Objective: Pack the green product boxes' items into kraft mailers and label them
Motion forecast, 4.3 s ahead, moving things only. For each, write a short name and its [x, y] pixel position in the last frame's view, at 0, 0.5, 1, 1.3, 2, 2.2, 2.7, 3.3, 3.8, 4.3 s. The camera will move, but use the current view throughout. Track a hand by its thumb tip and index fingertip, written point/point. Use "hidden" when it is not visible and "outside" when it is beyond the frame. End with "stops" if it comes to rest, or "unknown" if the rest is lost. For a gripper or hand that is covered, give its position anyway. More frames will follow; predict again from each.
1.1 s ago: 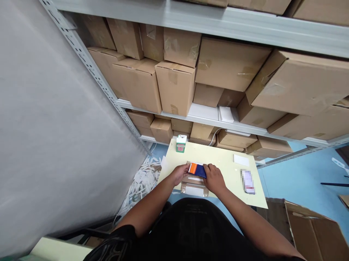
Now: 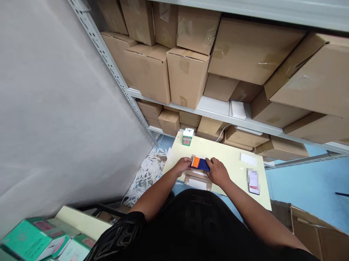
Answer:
small kraft cardboard mailer box: [198, 178] [198, 177] [208, 176] [208, 176] [208, 176] [208, 176] [208, 176] [218, 180] [225, 180] hidden
orange and blue tape dispenser: [200, 164] [200, 167] [203, 170] [204, 171] [208, 177] [208, 177] [210, 178] [213, 178] [214, 177] [214, 174]
left hand: [194, 162]/[193, 162] [192, 164]/[190, 164] [192, 168]/[190, 170] [192, 170]/[190, 173] [195, 175]/[191, 176] [194, 176]/[192, 177] [202, 179]/[200, 181] [202, 185]/[203, 177] [206, 193]/[206, 176] unknown
right hand: [208, 171]/[206, 159] [207, 175]/[205, 162] [211, 177]/[208, 165] [212, 178]/[209, 166] [216, 183]/[211, 172] [217, 183]/[211, 172] [218, 184]/[213, 172] [220, 184]/[215, 172] stops

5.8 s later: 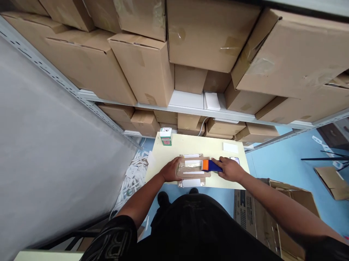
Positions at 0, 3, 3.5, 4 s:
small kraft cardboard mailer box: [193, 170] [196, 157] [196, 164] [195, 168]
orange and blue tape dispenser: [211, 166] [219, 168] stops
left hand: [181, 181]/[183, 158] [181, 168]/[179, 162] [179, 174]/[180, 167] [183, 168]/[179, 166]
right hand: [220, 172]/[212, 159] [211, 170]/[208, 169] [210, 171]/[206, 172] [211, 169]/[207, 169]

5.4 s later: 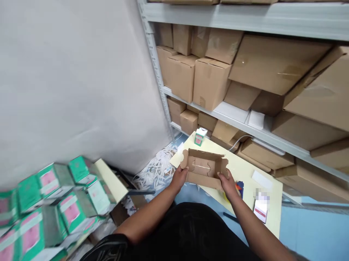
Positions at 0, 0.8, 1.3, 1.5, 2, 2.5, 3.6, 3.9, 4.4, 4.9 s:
small kraft cardboard mailer box: [204, 168] [120, 212] [74, 234] [68, 226] [26, 242] outside outside outside outside [43, 237]
crumpled printed paper wad: hidden hidden hidden hidden hidden outside outside outside outside [53, 225]
left hand: [188, 167]/[189, 163] [83, 242]/[94, 225] outside outside outside outside unknown
right hand: [219, 173]/[221, 167] [148, 197]/[152, 194] [95, 217]/[104, 212] [88, 209]/[98, 202] [52, 217]/[64, 212] [19, 240]/[40, 232] outside/[20, 248] outside/[15, 253] [6, 251]/[27, 245] [91, 218]/[102, 212]

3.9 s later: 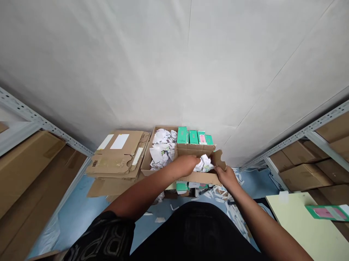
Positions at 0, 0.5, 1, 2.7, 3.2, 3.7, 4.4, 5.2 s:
small kraft cardboard mailer box: [198, 167] [207, 164] [253, 181] outside outside outside outside outside
green and white product box: [328, 212] [328, 212] [328, 212] [326, 200] [316, 197] [335, 238] [316, 239] [312, 241]
crumpled printed paper wad: [203, 164] [203, 162] [248, 176] outside outside hidden hidden hidden
left hand: [194, 166]/[198, 167] [191, 160]/[191, 146] [232, 171]/[231, 159] outside [347, 200]/[343, 189] unknown
right hand: [216, 166]/[214, 169] [226, 168]/[223, 171] [271, 194]/[267, 195] outside outside outside outside outside

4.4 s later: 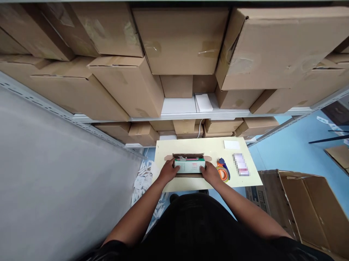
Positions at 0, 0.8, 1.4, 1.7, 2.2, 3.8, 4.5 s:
small kraft cardboard mailer box: [189, 166] [189, 167] [187, 177] [170, 216] outside outside hidden
green and white product box: [189, 166] [190, 166] [183, 174] [166, 205] outside outside outside
left hand: [178, 166]/[176, 159] [178, 170]/[178, 168] [172, 200]/[171, 191] outside/[152, 242] outside unknown
right hand: [201, 166]/[203, 165] [202, 169]/[201, 169] [199, 164]/[196, 163] [183, 188]/[180, 184] outside outside outside

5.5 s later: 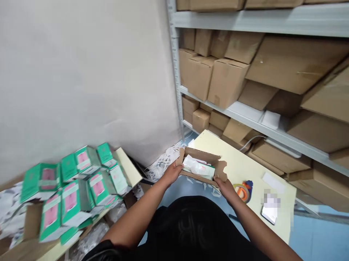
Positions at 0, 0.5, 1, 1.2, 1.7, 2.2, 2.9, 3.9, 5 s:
small kraft cardboard mailer box: [201, 167] [222, 162] [222, 158] [223, 156] [224, 156] [223, 158] [223, 160] [218, 155] [217, 154]
orange and blue tape dispenser: [243, 191] [243, 191] [243, 191] [243, 191] [243, 191] [243, 191] [247, 186] [218, 156] [218, 157]
green and white product box: [203, 170] [222, 168] [222, 163] [222, 163] [222, 163] hidden hidden hidden hidden
crumpled white paper piece: [193, 165] [215, 160] [220, 158] [220, 158] [220, 158] hidden hidden hidden hidden
left hand: [183, 164]/[185, 159] [209, 156]/[209, 149] [210, 154]/[215, 154] [210, 152]/[215, 154] [215, 145]/[218, 140] [215, 149]/[215, 150] [215, 155]/[218, 156] [216, 149]/[215, 151] [207, 148]/[208, 150]
right hand: [215, 177]/[213, 176] [233, 174]/[231, 175] [234, 179]/[237, 174] [224, 177]/[231, 169] [229, 168]/[236, 167] [232, 172]/[235, 171] [252, 187]/[255, 185] [223, 160]/[225, 152] [222, 160]/[225, 153]

